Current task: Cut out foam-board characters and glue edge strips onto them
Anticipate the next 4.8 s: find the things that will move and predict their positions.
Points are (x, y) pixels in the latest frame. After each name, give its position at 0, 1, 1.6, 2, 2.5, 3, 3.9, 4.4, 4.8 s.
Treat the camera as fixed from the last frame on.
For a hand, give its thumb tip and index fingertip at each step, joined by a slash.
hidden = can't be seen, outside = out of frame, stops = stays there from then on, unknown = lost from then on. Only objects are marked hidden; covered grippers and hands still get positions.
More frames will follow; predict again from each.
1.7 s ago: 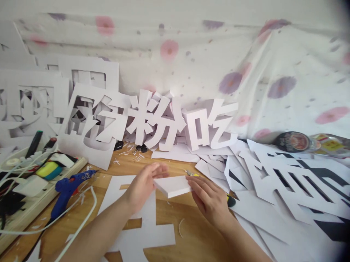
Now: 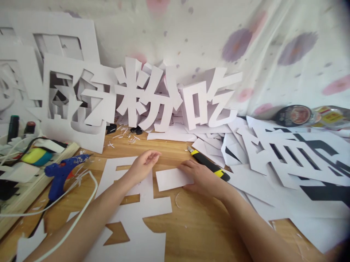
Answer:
white foam-board strip: (173, 178) (185, 177) (188, 177) (184, 178) (183, 169) stops
yellow and black utility knife: (209, 164) (204, 159) (211, 157) (202, 178) (211, 182) (209, 180) (192, 170) (192, 171) (193, 174)
left hand: (160, 159)/(162, 157) (171, 186)/(175, 173) (171, 185)/(181, 177) (172, 186)/(180, 177) (172, 183)/(176, 173) (173, 182)/(175, 177) (169, 182)/(174, 172) stops
right hand: (187, 185)/(177, 170) (207, 175)/(196, 164) (215, 166)/(209, 154) (208, 187)/(204, 169) (213, 175)/(207, 164) (210, 173)/(205, 162) (202, 177)/(193, 167) (206, 182)/(191, 163) (213, 188)/(193, 171)

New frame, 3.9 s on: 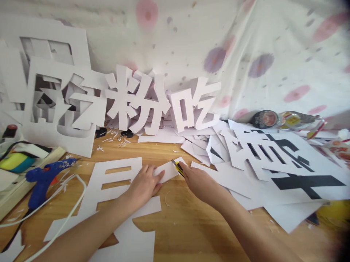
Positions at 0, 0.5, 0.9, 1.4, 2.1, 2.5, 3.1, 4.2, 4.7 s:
short white foam-board strip: (164, 171) (163, 171) (163, 171) (163, 171) (164, 170) (163, 169) (157, 154) (152, 158) (152, 158)
yellow and black utility knife: (180, 169) (179, 170) (181, 172) (185, 178) (186, 183) (186, 184) (196, 185) (183, 175) (182, 175)
left hand: (159, 182)/(164, 172) (159, 181)/(164, 172) (159, 181)/(164, 173) (160, 181)/(164, 173) (160, 181)/(165, 173) (160, 181)/(163, 172) (170, 170)/(164, 153) (171, 181)/(170, 169) (171, 181)/(170, 169)
right hand: (189, 175)/(181, 166) (193, 180)/(179, 163) (198, 184)/(181, 170) (201, 195)/(182, 177) (207, 210)/(187, 183) (208, 210)/(189, 185) (203, 193)/(194, 177) (186, 178)/(180, 166) (185, 178)/(179, 166)

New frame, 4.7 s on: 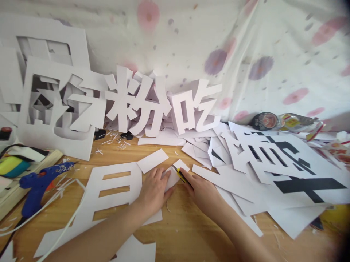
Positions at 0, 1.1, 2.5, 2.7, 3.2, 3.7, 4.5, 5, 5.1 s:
white foam-board strip: (171, 178) (172, 178) (152, 154) (128, 157) (112, 167) (120, 165) (21, 173) outside outside
yellow and black utility knife: (184, 178) (182, 176) (197, 184) (195, 185) (206, 197) stops
flat white foam-board character with slots: (112, 207) (112, 207) (112, 207) (112, 207) (112, 226) (139, 207) (131, 218) stops
left hand: (173, 185)/(172, 172) (175, 184)/(173, 173) (158, 157)/(151, 144) (135, 147)/(131, 139) (118, 156)/(116, 149) (119, 158)/(119, 149) (12, 166)/(11, 155) outside outside
right hand: (187, 182)/(181, 169) (190, 183)/(180, 168) (204, 192)/(194, 176) (196, 191)/(190, 176) (152, 226)/(147, 210) (167, 176)/(156, 175) (73, 195)/(78, 185) (13, 209)/(33, 189) (16, 209)/(35, 191)

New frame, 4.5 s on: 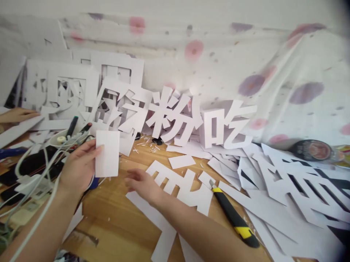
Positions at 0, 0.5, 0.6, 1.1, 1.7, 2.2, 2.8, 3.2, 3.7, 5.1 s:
white foam-board strip: (107, 154) (82, 168) (84, 165) (118, 165) (140, 184) (140, 176) (152, 168) (168, 170) (173, 182) (171, 188)
blue hot glue gun: (94, 182) (104, 164) (104, 165) (228, 191) (218, 192) (211, 173) (205, 160) (209, 187) (216, 184) (217, 184)
left hand: (106, 148)/(103, 140) (78, 160)/(79, 153) (76, 159)/(77, 151) (117, 156)/(115, 151) (139, 174)/(139, 169) (137, 167)/(137, 162) (149, 160)/(150, 157) (170, 161)/(171, 161) (174, 168)/(175, 165) (91, 135)/(85, 133)
right hand: (125, 179)/(126, 172) (88, 178)/(97, 168) (91, 179)/(99, 169) (224, 199)/(209, 195) (213, 198)/(207, 192) (205, 178)/(200, 173) (199, 167)/(195, 162) (207, 192)/(200, 198) (210, 187)/(206, 195) (210, 187)/(204, 191)

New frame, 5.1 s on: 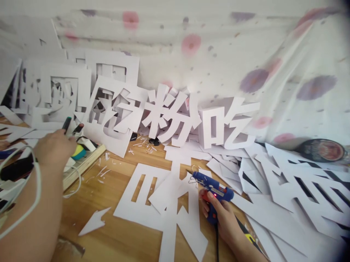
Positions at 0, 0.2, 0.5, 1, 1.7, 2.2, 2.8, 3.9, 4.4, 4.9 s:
blue hot glue gun: (214, 189) (212, 188) (210, 185) (206, 183) (202, 181) (201, 182) (199, 183) (217, 179) (216, 183) (213, 188)
left hand: (81, 137)/(74, 135) (75, 137)/(67, 141) (71, 121)/(72, 122) outside outside/(322, 248) (330, 230)/(312, 223) (316, 233)/(296, 226) (218, 197)/(222, 189) (173, 178)/(168, 171) (170, 167)/(167, 166)

